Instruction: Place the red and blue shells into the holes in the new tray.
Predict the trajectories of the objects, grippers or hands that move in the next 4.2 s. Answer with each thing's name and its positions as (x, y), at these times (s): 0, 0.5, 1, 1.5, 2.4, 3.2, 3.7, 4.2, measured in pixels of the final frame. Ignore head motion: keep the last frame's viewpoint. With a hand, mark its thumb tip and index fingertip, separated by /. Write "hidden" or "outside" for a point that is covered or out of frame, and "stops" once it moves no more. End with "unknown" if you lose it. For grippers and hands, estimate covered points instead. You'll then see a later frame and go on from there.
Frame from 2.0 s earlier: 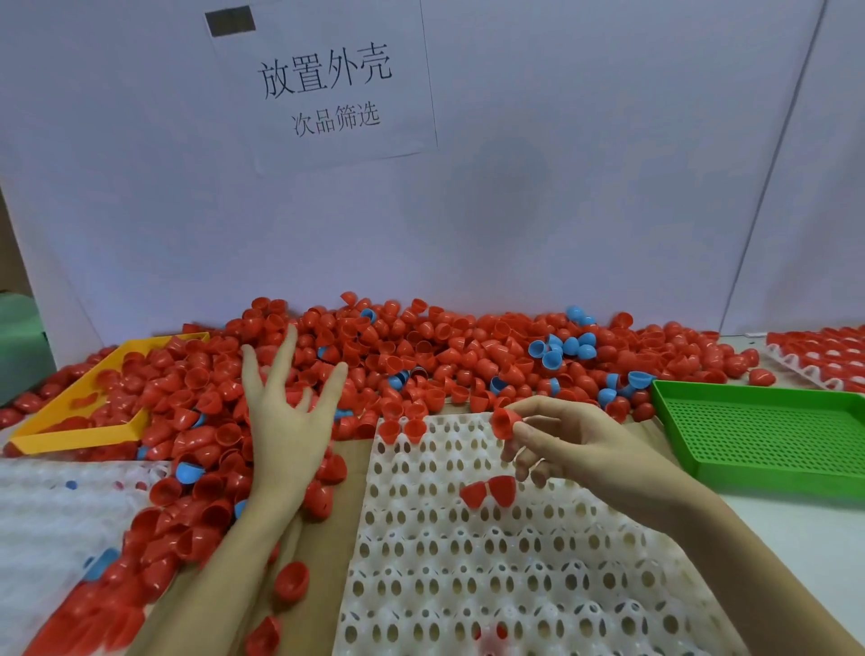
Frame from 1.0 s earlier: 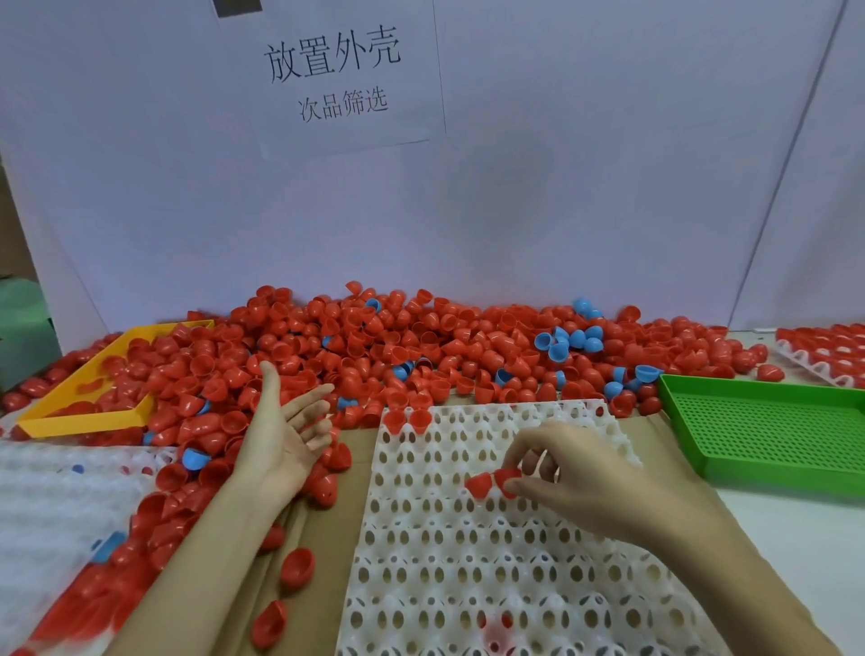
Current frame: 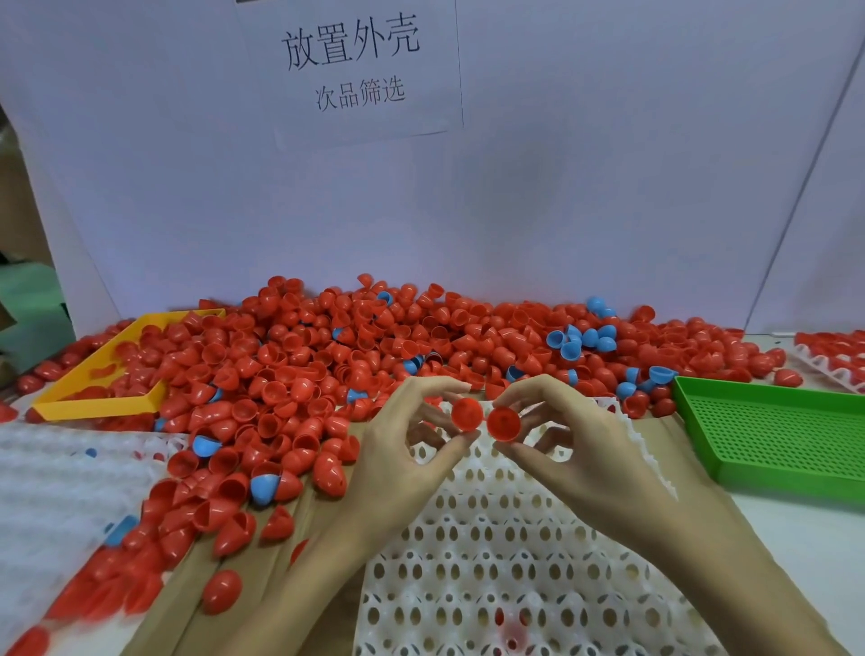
red hinged shell: (485, 419) (479, 506) (477, 505) (476, 424) (488, 420) (455, 409) stops
left hand: (473, 431)/(467, 384) (452, 407)/(462, 436) (481, 510)/(482, 481) (467, 421)/(473, 405) (470, 419)/(462, 404) (457, 396)/(455, 384) (479, 418)/(481, 397) (477, 342)/(465, 350)
right hand: (498, 446)/(498, 409) (497, 445)/(482, 434) (489, 502)/(495, 505) (494, 430)/(484, 410) (479, 448)/(500, 419) (483, 454)/(499, 387) (485, 456)/(481, 426) (493, 454)/(483, 441)

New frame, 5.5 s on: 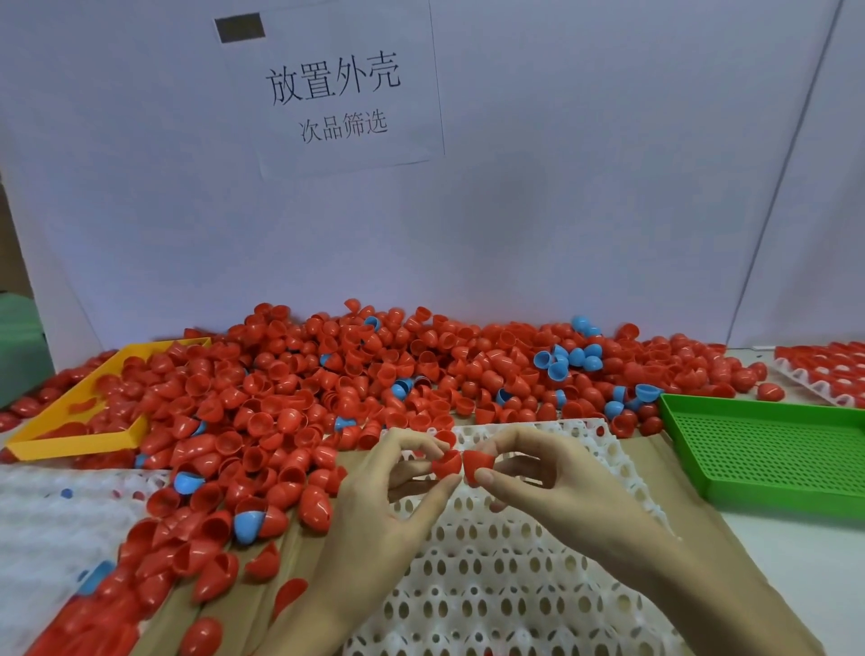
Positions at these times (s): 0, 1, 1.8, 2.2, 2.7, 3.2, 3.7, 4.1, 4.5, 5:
red hinged shell: (462, 465) (464, 458) (459, 495) (444, 430) (474, 439) stops
red hinged shell: hidden hidden hidden hidden hidden hidden (509, 461) (470, 469) (464, 470) (345, 414)
left hand: (461, 477)/(445, 452) (461, 475)/(441, 442) (455, 490)/(458, 482) (451, 414)/(449, 406) (477, 399)/(479, 386) (482, 380)/(480, 379) (505, 503)/(500, 496) (461, 491)/(453, 465) (464, 488)/(455, 458) (340, 407)/(332, 388)
right hand: (473, 473)/(478, 468) (472, 458)/(471, 472) (455, 527)/(458, 482) (508, 487)/(500, 490) (513, 480)/(505, 490) (514, 480)/(504, 490) (522, 451)/(503, 414) (488, 492)/(471, 446) (477, 485)/(470, 447) (490, 464)/(479, 431)

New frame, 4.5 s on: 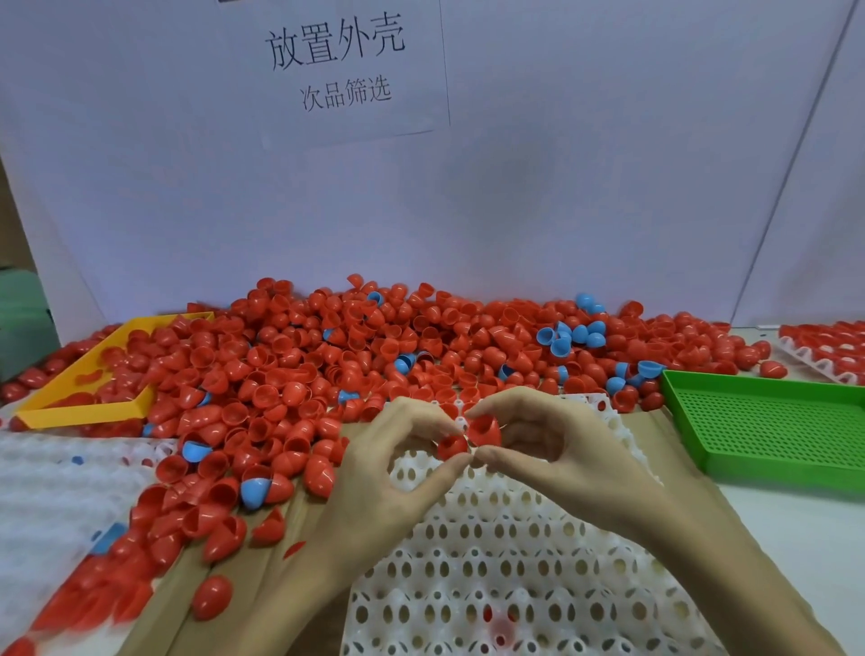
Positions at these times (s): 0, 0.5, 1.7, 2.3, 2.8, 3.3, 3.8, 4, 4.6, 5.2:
red hinged shell: (468, 438) (349, 384) hidden hidden hidden hidden hidden hidden hidden hidden
red hinged shell: hidden hidden hidden (408, 395) (495, 445) (437, 423) (449, 438) (457, 445) (458, 441) (448, 455)
red hinged shell: hidden hidden hidden hidden (495, 412) (498, 450) hidden hidden hidden hidden
left hand: (467, 456)/(458, 427) (344, 377)/(337, 360) (375, 354)/(365, 357) (420, 413)/(422, 389) (476, 465)/(484, 442) (419, 427)/(433, 409) (433, 442)/(445, 421) (448, 460)/(456, 426) (441, 443)/(440, 422) (444, 457)/(453, 442)
right hand: (480, 452)/(473, 416) (492, 433)/(483, 401) (486, 453)/(469, 468) (494, 444)/(473, 449) (497, 429)/(487, 397) (499, 411)/(499, 418) (491, 424)/(478, 396) (471, 446)/(461, 423) (468, 470)/(467, 427) (470, 471)/(446, 451)

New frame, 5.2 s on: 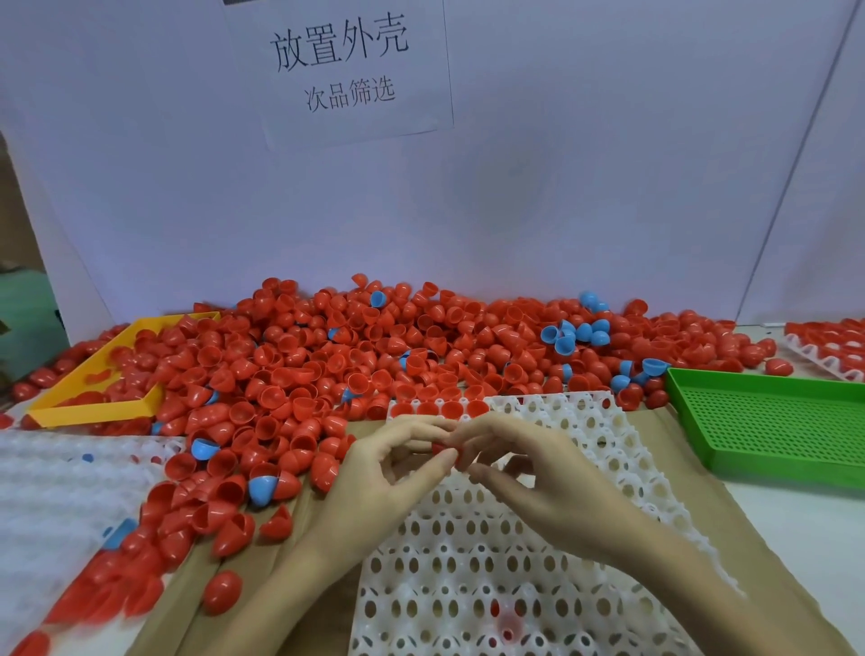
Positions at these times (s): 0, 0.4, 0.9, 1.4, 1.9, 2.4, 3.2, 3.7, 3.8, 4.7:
red hinged shell: (453, 452) (468, 408) (485, 410) (500, 411) stops
red hinged shell: hidden hidden hidden (523, 358) (499, 444) (494, 439) (533, 423) (513, 412) stops
left hand: (449, 453)/(458, 438) (493, 413)/(482, 410) (524, 386)/(501, 401) (521, 356)/(521, 351) (504, 459)/(495, 439) (495, 463)/(480, 432) (521, 511)/(513, 447) (513, 520)/(509, 452) stops
right hand: (475, 467)/(452, 447) (559, 398)/(535, 400) (564, 401)/(539, 403) (565, 404)/(539, 406) (506, 419)/(493, 433) (504, 419)/(493, 422) (538, 407)/(537, 404) (533, 382)/(516, 383) (535, 371)/(519, 369) (526, 361)/(529, 347)

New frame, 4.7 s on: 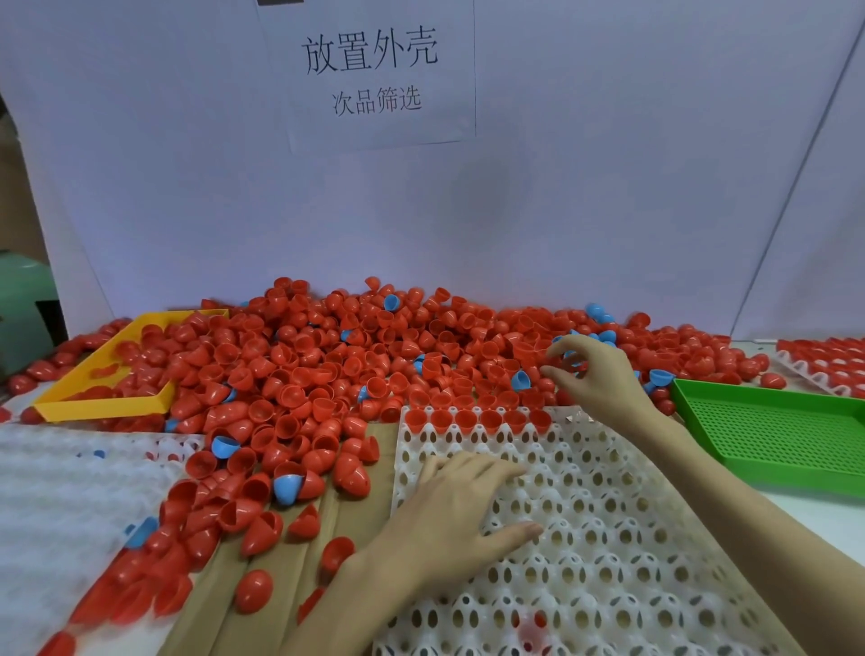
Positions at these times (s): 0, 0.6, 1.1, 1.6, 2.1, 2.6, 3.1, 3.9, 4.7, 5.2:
red hinged shell: (554, 365) (503, 456) (498, 432) (521, 483) (515, 468) (506, 458) (548, 412) (564, 420) stops
red hinged shell: hidden (498, 408) (499, 354) hidden hidden hidden hidden hidden hidden hidden
red hinged shell: hidden hidden hidden hidden hidden hidden hidden (531, 370) (495, 454) (492, 432)
left hand: (544, 519)/(533, 456) (507, 454)/(498, 429) (486, 444)/(489, 407) (496, 464)/(500, 458) (501, 471)/(502, 449) (503, 465)/(503, 433) (506, 476)/(498, 425) (514, 489)/(508, 475) (497, 460)/(494, 409) (492, 438)/(510, 443)
right hand: (544, 369)/(547, 356) (507, 439)/(495, 451) (521, 343)/(518, 318) (528, 422)/(508, 418) (526, 456)/(510, 452) (524, 454)/(507, 430) (549, 408)/(530, 403) (555, 372)/(515, 366) (557, 451)/(511, 463) (527, 431)/(515, 372)

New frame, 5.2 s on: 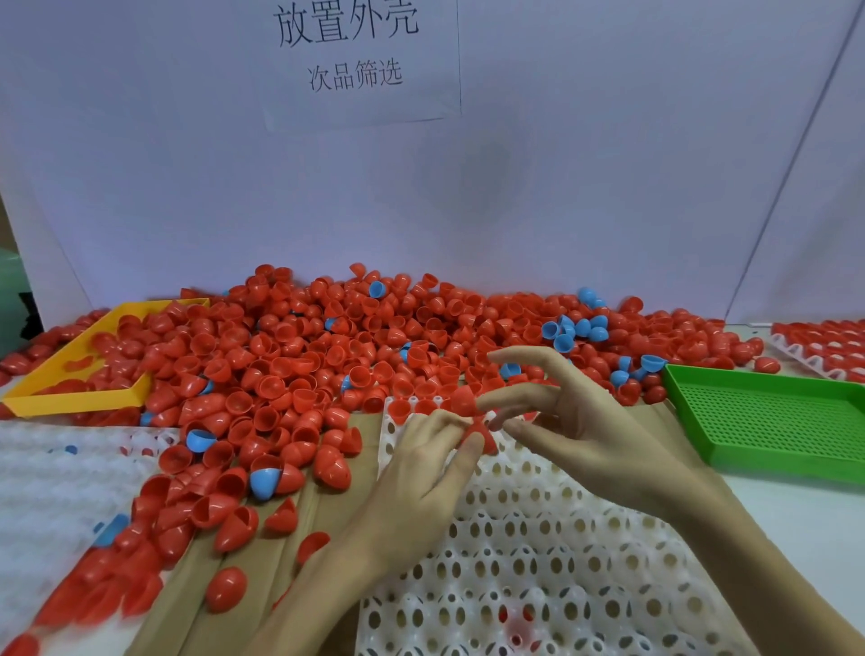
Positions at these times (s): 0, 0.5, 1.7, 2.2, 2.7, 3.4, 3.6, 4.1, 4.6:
red hinged shell: (473, 422) (552, 401) (571, 401) (581, 408) (589, 402) stops
red hinged shell: hidden hidden hidden hidden (417, 353) (508, 414) (515, 423) (502, 421) (506, 447)
left hand: (472, 428)/(492, 433) (513, 478)/(507, 441) (508, 506)/(510, 443) (501, 464)/(499, 431) (429, 354)/(404, 354) (521, 428)/(514, 402) (517, 439)/(502, 403) (506, 428)/(483, 385) (529, 468)/(517, 407)
right hand: (509, 421)/(496, 359) (545, 400)/(542, 357) (593, 401)/(574, 398) (578, 403)/(561, 402) (587, 404)/(562, 401) (517, 423)/(503, 391) (517, 433)/(509, 405) (519, 428)/(499, 406) (508, 444)/(498, 428)

